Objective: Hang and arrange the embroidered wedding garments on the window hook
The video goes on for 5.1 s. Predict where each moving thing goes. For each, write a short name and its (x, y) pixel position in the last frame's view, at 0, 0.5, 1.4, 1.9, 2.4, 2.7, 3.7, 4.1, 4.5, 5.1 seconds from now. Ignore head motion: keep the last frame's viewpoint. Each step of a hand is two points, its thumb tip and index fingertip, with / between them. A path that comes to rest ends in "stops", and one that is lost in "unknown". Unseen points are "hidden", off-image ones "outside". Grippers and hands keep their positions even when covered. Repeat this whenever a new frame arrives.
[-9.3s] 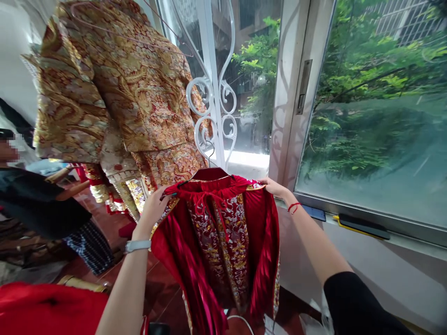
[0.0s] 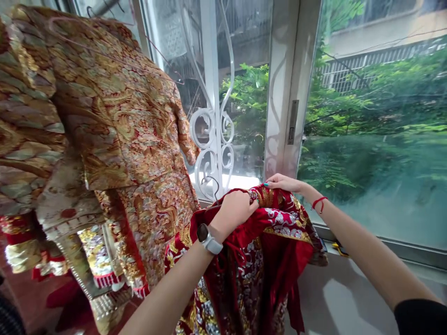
red embroidered pleated skirt: (262, 265) (269, 278) (270, 299) (273, 289) outside stops
red jacket with gold and silver embroidery: (220, 279) (230, 286) (269, 322) (238, 315) (221, 282) (212, 279) (219, 280) (220, 293) (216, 300) (219, 287)
left hand: (255, 201)/(249, 212) (273, 185)/(273, 186) (290, 263)/(298, 249) (275, 222)/(276, 220) (247, 242)/(250, 234) (237, 259)/(240, 247) (198, 279)/(191, 253) (195, 281)/(193, 259) (133, 264)/(129, 280) outside
right hand: (264, 188)/(267, 193) (276, 234)/(280, 207) (352, 259)/(342, 246) (349, 274)/(328, 272) (292, 250)/(291, 231) (271, 217)/(268, 215) (268, 210)/(269, 211) (269, 217)/(264, 213) (265, 226)/(262, 218) (275, 272)/(282, 255)

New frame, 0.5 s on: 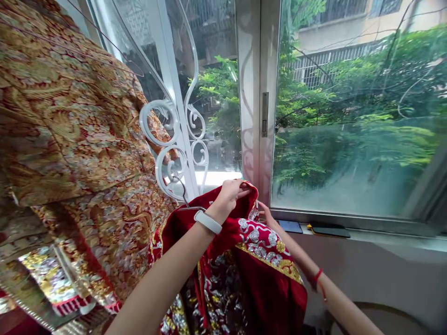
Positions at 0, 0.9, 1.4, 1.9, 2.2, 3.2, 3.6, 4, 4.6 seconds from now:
red embroidered pleated skirt: (241, 274) (244, 294) (247, 284) outside stops
red jacket with gold and silver embroidery: (206, 288) (244, 317) (212, 318) (198, 286) (188, 285) (192, 286) (195, 298) (191, 306) (197, 292)
left hand: (246, 180)/(245, 182) (261, 256)/(268, 241) (251, 216)/(252, 214) (223, 241)/(227, 232) (213, 259)/(217, 247) (166, 291)/(156, 264) (165, 293)/(162, 270) (87, 288)/(84, 307) outside
right hand: (251, 229)/(255, 201) (315, 242)/(308, 231) (307, 260)/(294, 259) (267, 241)/(266, 222) (248, 212)/(246, 210) (243, 205)/(246, 206) (245, 212)/(241, 209) (241, 222)/(240, 213) (252, 265)/(259, 247)

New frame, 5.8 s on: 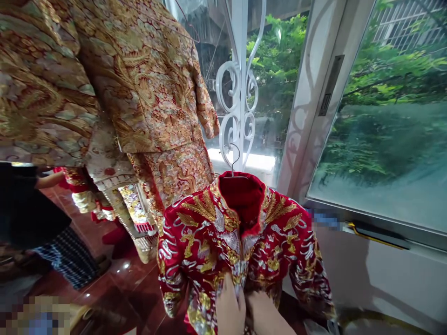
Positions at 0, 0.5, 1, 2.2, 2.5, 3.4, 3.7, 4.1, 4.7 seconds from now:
red jacket with gold and silver embroidery: (241, 256) (238, 249) (235, 248) (239, 255) (240, 256) (235, 248) (235, 245) (235, 247) (237, 248)
left hand: (237, 289)/(230, 273) (218, 285)/(211, 276) unknown
right hand: (243, 312)/(239, 311) (258, 306)/(260, 313) (256, 318)/(253, 316) outside/(246, 323) outside/(249, 319) (242, 329)/(239, 326) outside outside (241, 332)/outside

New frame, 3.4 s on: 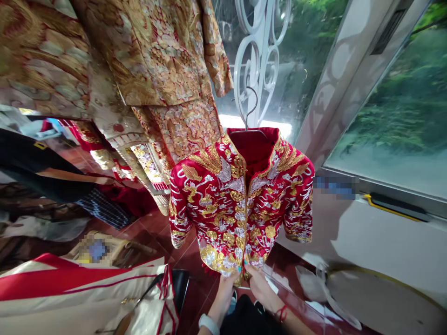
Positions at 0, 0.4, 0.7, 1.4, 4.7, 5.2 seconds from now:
red jacket with gold and silver embroidery: (241, 207) (241, 205) (241, 207) (243, 208) (238, 204) (240, 217)
left hand: (240, 271)/(238, 264) (239, 273)/(237, 267) (239, 274)/(236, 269) (233, 271)/(231, 265) (201, 240)/(203, 238) unknown
right hand: (244, 264)/(242, 262) (246, 273)/(251, 276) (242, 273)/(246, 277) (243, 266)/(244, 272) (275, 218)/(270, 223) (275, 233)/(267, 239)

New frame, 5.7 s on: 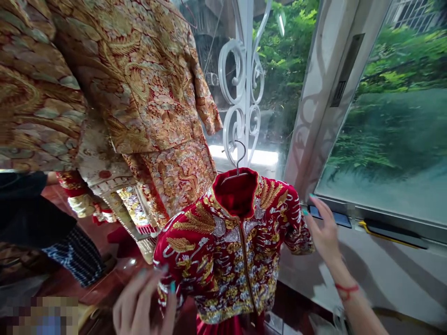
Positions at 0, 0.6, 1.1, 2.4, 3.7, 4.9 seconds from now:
red jacket with gold and silver embroidery: (237, 253) (234, 255) (239, 260) (236, 264) (237, 250) (242, 255)
left hand: (173, 273)/(159, 250) (176, 226)/(176, 211) (166, 228)/(171, 215) (153, 239)/(157, 243) (163, 226)/(164, 216) (205, 226)/(193, 204)
right hand: (306, 217)/(309, 203) (277, 194)/(274, 184) (280, 187)/(276, 189) (268, 184)/(261, 186) (298, 191)/(293, 187) (286, 199)/(278, 179)

